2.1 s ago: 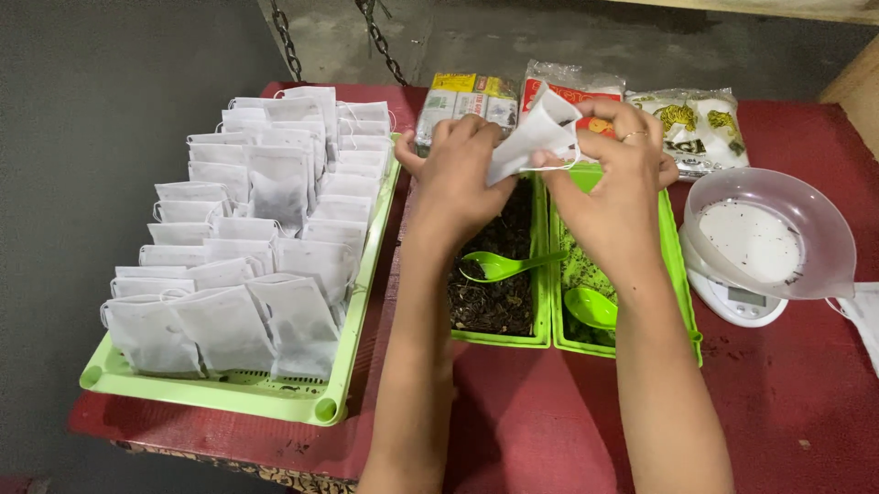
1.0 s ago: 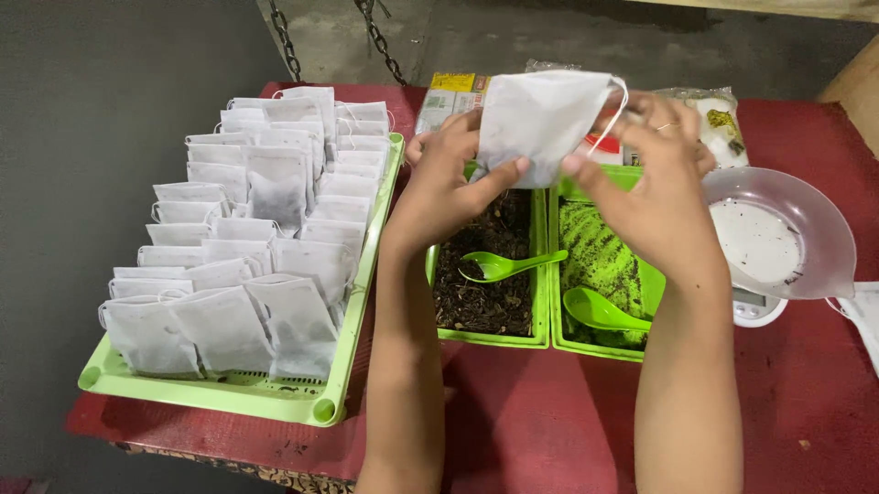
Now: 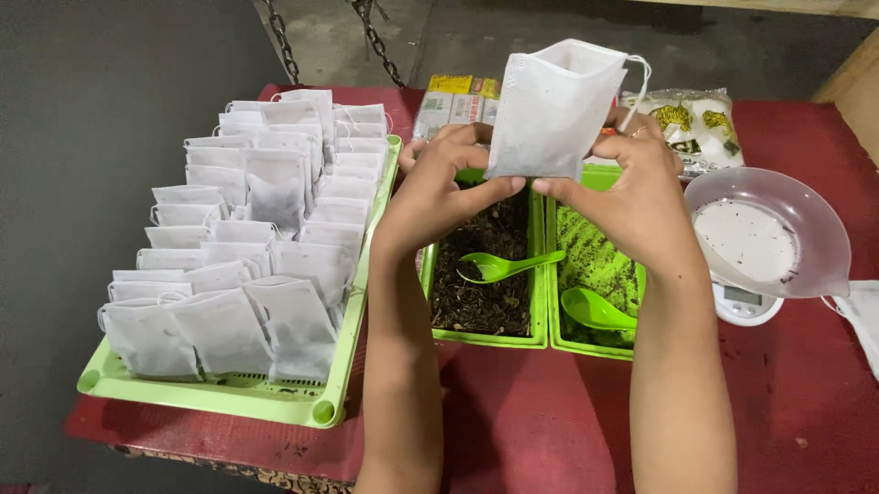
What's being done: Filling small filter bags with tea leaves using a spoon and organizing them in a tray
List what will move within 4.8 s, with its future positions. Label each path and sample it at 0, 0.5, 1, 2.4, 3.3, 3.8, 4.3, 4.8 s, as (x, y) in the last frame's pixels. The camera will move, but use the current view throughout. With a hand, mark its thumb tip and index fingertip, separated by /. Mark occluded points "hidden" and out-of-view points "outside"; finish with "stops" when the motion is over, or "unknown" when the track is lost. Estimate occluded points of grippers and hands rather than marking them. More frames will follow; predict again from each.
white drawstring filter bag: (552, 113) (526, 135) (536, 135) (564, 153) (552, 141) (533, 147) (523, 158) (515, 171)
left hand: (522, 184)/(522, 187) (527, 184)/(517, 162) (521, 174)/(522, 163) (536, 162)/(529, 156) (516, 159)/(521, 159) (498, 165)/(493, 178) (522, 177)/(514, 174) (504, 171)/(498, 170)
right hand: (537, 185)/(559, 156) (528, 198)/(534, 166) (539, 187)/(549, 179) (568, 158)/(566, 132) (572, 142)/(572, 127) (553, 157)/(555, 146) (535, 162)/(532, 149) (531, 168)/(529, 149)

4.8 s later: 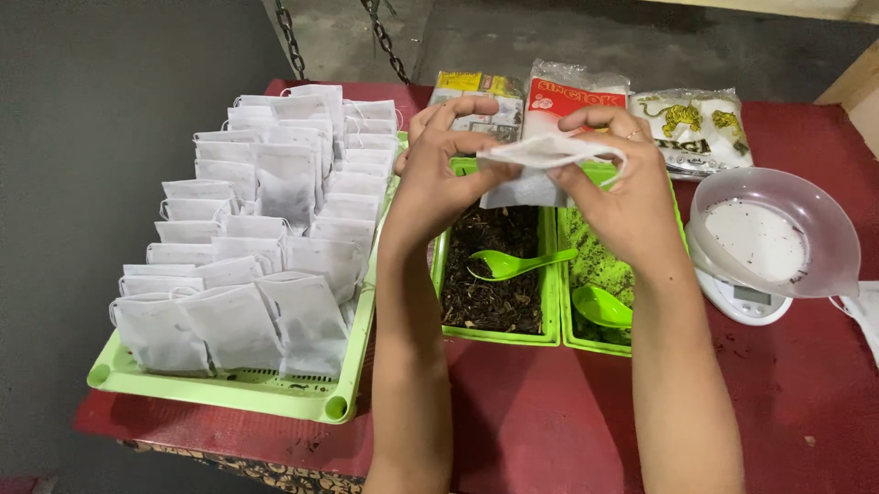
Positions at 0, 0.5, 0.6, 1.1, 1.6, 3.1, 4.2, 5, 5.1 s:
white drawstring filter bag: (533, 167) (516, 154) (511, 152) (591, 138) (775, 172) (789, 194) (780, 203) (645, 137) (590, 134)
left hand: (522, 167)/(516, 166) (494, 163)/(488, 149) (486, 161)/(483, 153) (562, 147)/(546, 145) (736, 177)/(728, 171) (727, 181)/(730, 185) (750, 174)/(750, 173) (607, 122)/(603, 122) (553, 121)/(548, 116)
right hand: (549, 164)/(546, 145) (539, 166)/(558, 126) (542, 162)/(545, 148) (615, 158)/(626, 151) (802, 198)/(814, 189) (859, 230)/(862, 221) (837, 200)/(846, 191) (696, 134)/(703, 127) (637, 128)/(646, 116)

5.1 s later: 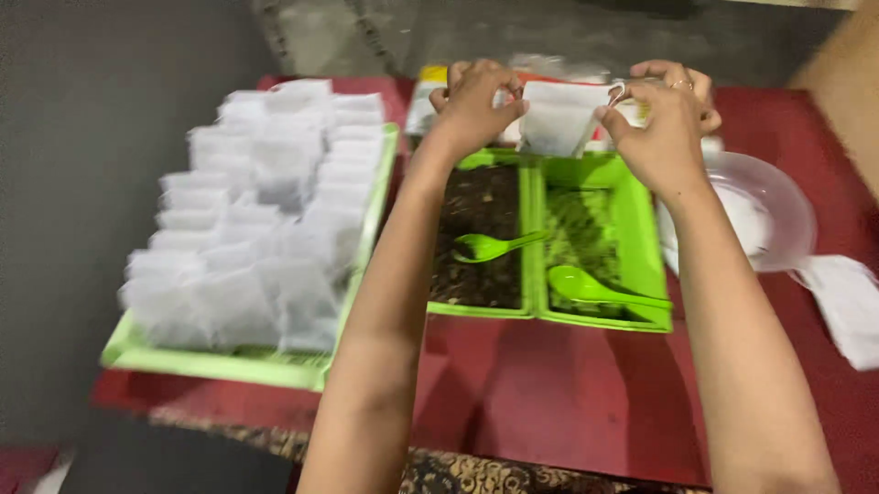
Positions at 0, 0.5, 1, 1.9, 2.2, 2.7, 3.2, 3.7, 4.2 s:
white drawstring filter bag: (560, 118) (339, 135) (282, 171) (272, 184) stops
white drawstring filter bag: hidden hidden hidden hidden hidden hidden (850, 328) (844, 307) (856, 203)
left hand: (523, 106)/(519, 102) (289, 125)/(285, 122) (232, 167)/(237, 168) (340, 134)/(346, 133) (474, 124)/(481, 126) (753, 168)/(755, 171) (844, 274)/(844, 269) (819, 286)/(827, 275) (860, 231)/(815, 226)
right hand: (598, 111)/(607, 100) (356, 126)/(367, 121) (297, 173)/(303, 171) (388, 155)/(385, 151) (519, 140)/(512, 136) (825, 148)/(822, 150) (850, 290)/(862, 276) (852, 295)/(847, 283) (872, 214)/(878, 206)

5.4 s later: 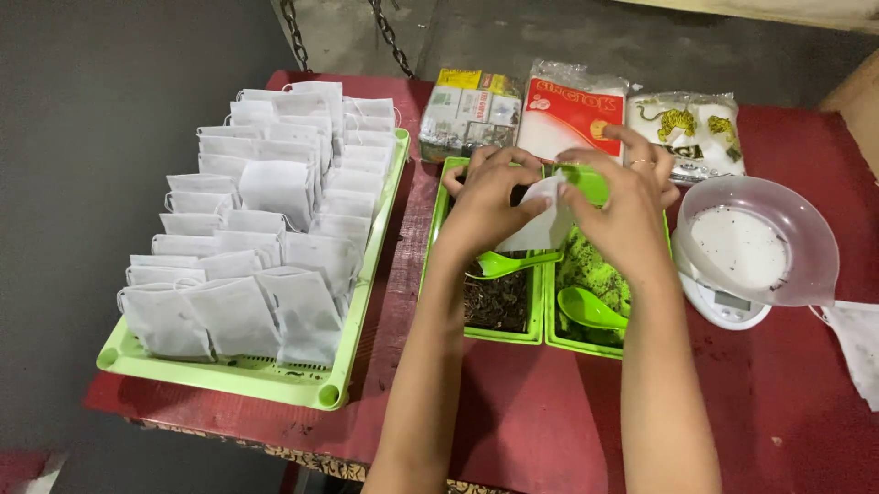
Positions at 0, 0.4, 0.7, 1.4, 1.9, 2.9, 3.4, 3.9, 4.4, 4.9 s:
white drawstring filter bag: (538, 217) (549, 236) (559, 229) (545, 220) (550, 216) (553, 208) (551, 204) (551, 202) (555, 195) (555, 178)
left hand: (544, 206)/(546, 190) (536, 219)/(538, 209) (538, 215)/(539, 192) (538, 205)/(539, 194) (541, 196)/(538, 197) (543, 196)/(544, 185) (530, 179)/(527, 180) (544, 179)/(542, 179) (553, 196)/(545, 175) (537, 180)/(533, 172)
right hand: (566, 189)/(563, 165) (579, 216)/(576, 219) (578, 214)/(592, 223) (551, 205)/(556, 208) (560, 201)/(557, 202) (572, 208)/(559, 191) (582, 187)/(579, 181) (567, 187)/(573, 176) (584, 180)/(585, 175) (573, 189)/(584, 172)

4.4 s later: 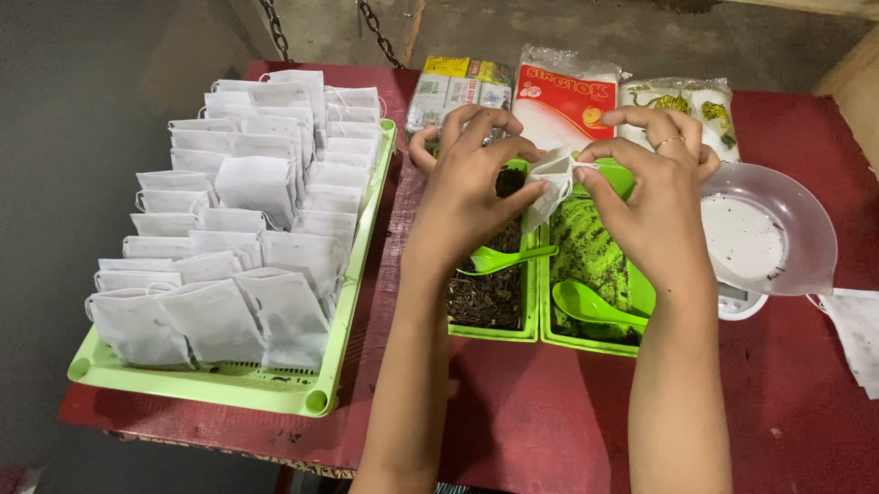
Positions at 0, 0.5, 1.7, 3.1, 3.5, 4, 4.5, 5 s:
white drawstring filter bag: (548, 187) (548, 169) (561, 159) (472, 178) (471, 178) (467, 175) (456, 161) (463, 166)
green plastic spoon: (500, 259) (500, 259) (500, 259) (493, 257) (469, 237) (466, 245) (469, 261) (483, 229)
left hand: (547, 188)/(538, 166) (529, 171)/(525, 163) (518, 170)/(516, 171) (446, 205)/(452, 188) (443, 206)/(451, 185) (442, 203)/(448, 184) (425, 195)/(437, 175) (437, 191)/(440, 177)
right hand: (579, 170)/(579, 165) (567, 180)/(578, 162) (575, 172)/(582, 173) (551, 247)/(561, 253) (500, 225)/(506, 217) (492, 247)/(486, 237) (487, 252)/(495, 253) (507, 213)/(513, 217)

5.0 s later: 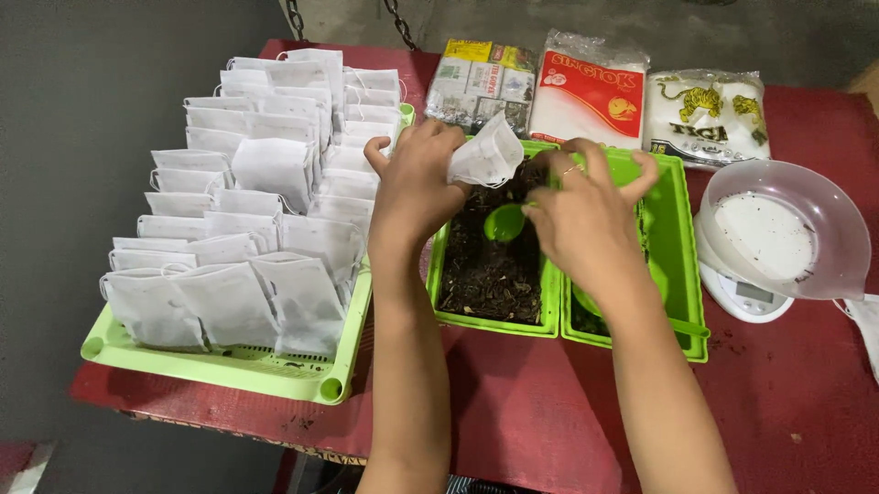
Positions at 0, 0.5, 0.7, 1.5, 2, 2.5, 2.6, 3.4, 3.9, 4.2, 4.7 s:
white drawstring filter bag: (486, 155) (475, 144) (477, 146) (493, 159) (476, 189) (508, 187) (510, 182) (469, 149) (495, 150) (539, 148) (562, 140)
green plastic spoon: (508, 221) (492, 247) (488, 231) (535, 229) (601, 172) (590, 144) (582, 137) (525, 229) (515, 256) stops
left hand: (458, 180)/(462, 166) (451, 174)/(452, 157) (453, 176)/(457, 158) (460, 185)/(470, 165) (437, 212)/(456, 214) (520, 223)/(499, 214) (524, 217)/(503, 199) (471, 185)/(457, 161) (488, 186)/(477, 155) (527, 187)/(515, 141) (584, 191)/(523, 144)
right hand: (530, 205)/(536, 209) (516, 233)/(512, 231) (509, 228)/(507, 227) (573, 205)/(572, 206) (675, 148)/(668, 152) (642, 142)/(643, 139) (644, 145)/(641, 134) (558, 205)/(562, 207) (552, 213)/(566, 208) (532, 177)/(562, 167) (573, 167)/(575, 176)

